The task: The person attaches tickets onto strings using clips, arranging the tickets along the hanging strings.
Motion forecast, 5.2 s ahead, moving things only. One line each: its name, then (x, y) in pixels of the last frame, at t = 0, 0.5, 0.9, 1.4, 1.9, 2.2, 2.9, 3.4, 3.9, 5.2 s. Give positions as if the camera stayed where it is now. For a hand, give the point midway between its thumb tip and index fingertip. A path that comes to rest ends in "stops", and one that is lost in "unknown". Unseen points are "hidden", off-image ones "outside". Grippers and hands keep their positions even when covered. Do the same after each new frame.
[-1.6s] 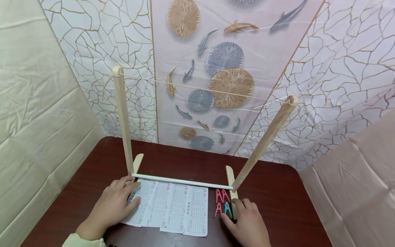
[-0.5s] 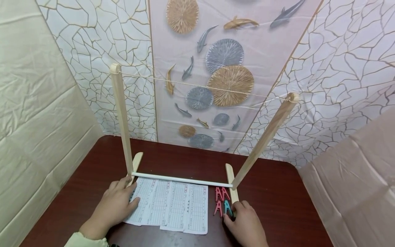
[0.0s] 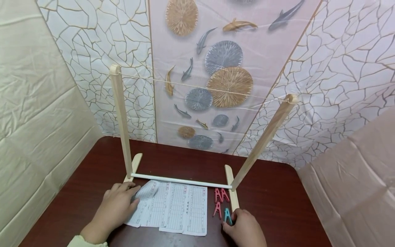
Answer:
white paper ticket: (141, 202) (142, 203) (139, 205) (140, 191) (144, 153) (149, 134) (154, 116) (152, 113) (151, 113) (145, 110)
teal clip: (228, 216) (228, 217) (234, 208) (231, 193) (229, 150) (221, 113) (163, 64) (147, 71) (145, 71) (134, 73)
left hand: (145, 192) (145, 190) (142, 187) (141, 182) (143, 146) (144, 128) (147, 108) (145, 105) (144, 103) (136, 100)
right hand: (230, 222) (232, 223) (242, 204) (236, 189) (234, 148) (228, 110) (167, 56) (149, 62) (148, 63) (134, 64)

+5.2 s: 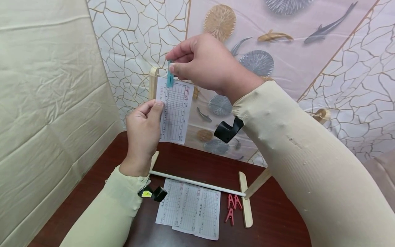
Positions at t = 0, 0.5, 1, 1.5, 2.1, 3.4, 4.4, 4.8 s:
red clip: (230, 216) (230, 216) (230, 216) (230, 216) (230, 216) (230, 216) (235, 215) (239, 212)
left hand: (168, 101) (168, 101) (170, 109) (172, 135) (180, 165) (173, 189) (172, 187) (171, 179)
right hand: (174, 67) (176, 68) (182, 68) (208, 99) (230, 157) (233, 214) (235, 221) (244, 214)

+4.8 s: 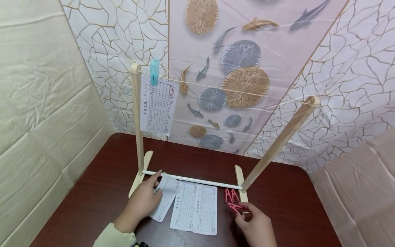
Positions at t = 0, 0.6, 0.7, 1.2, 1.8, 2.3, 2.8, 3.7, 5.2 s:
white paper ticket: (164, 198) (173, 187) (175, 186) (179, 175) (183, 155) (191, 134) (196, 123) (196, 120) (195, 117)
red clip: (235, 207) (236, 199) (235, 197) (236, 177) (228, 142) (219, 102) (210, 70) (196, 78) (194, 82)
left hand: (165, 178) (174, 182) (175, 180) (177, 168) (181, 148) (188, 129) (191, 117) (188, 113) (191, 119)
right hand: (240, 208) (239, 196) (239, 194) (241, 173) (239, 141) (236, 97) (222, 62) (205, 68) (216, 81)

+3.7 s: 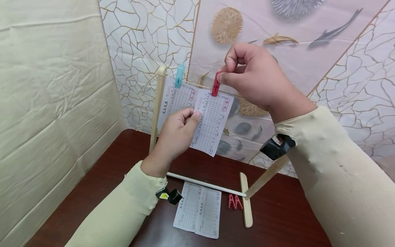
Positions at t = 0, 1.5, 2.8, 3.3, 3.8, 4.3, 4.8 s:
white paper ticket: (212, 123) (209, 120) (207, 115) stops
left hand: (206, 116) (207, 121) (193, 179) (188, 190) (190, 194) (187, 195) (188, 192)
right hand: (229, 75) (238, 88) (247, 191) (243, 206) (236, 207) (235, 208) (235, 211)

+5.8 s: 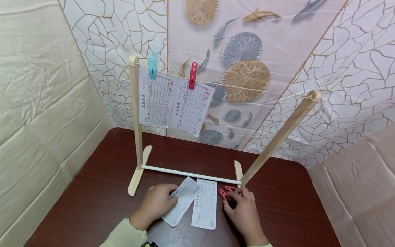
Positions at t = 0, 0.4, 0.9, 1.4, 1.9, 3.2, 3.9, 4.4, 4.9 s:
white paper ticket: (181, 201) (180, 201) (183, 197) (193, 183) (207, 150) (227, 122) stops
red clip: (224, 195) (225, 196) (228, 196) (227, 188) (245, 152) (237, 77) (235, 79) (232, 82) (232, 82)
left hand: (182, 193) (183, 191) (186, 187) (191, 177) (203, 144) (222, 115) stops
right hand: (230, 197) (231, 198) (234, 189) (234, 186) (254, 149) (243, 69) (241, 70) (237, 74) (237, 75)

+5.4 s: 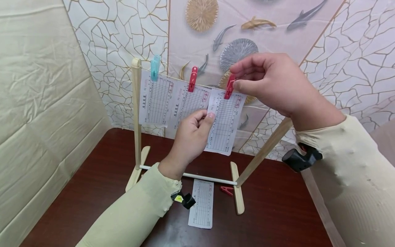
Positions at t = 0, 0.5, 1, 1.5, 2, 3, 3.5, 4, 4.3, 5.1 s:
left hand: (219, 116) (219, 117) (220, 118) (219, 117) (218, 117) (219, 121) (216, 131) (205, 156) (202, 174) (201, 192)
right hand: (235, 80) (240, 79) (227, 81) (236, 79) (230, 85) (239, 85) (256, 102) (238, 158) (233, 176) (232, 190)

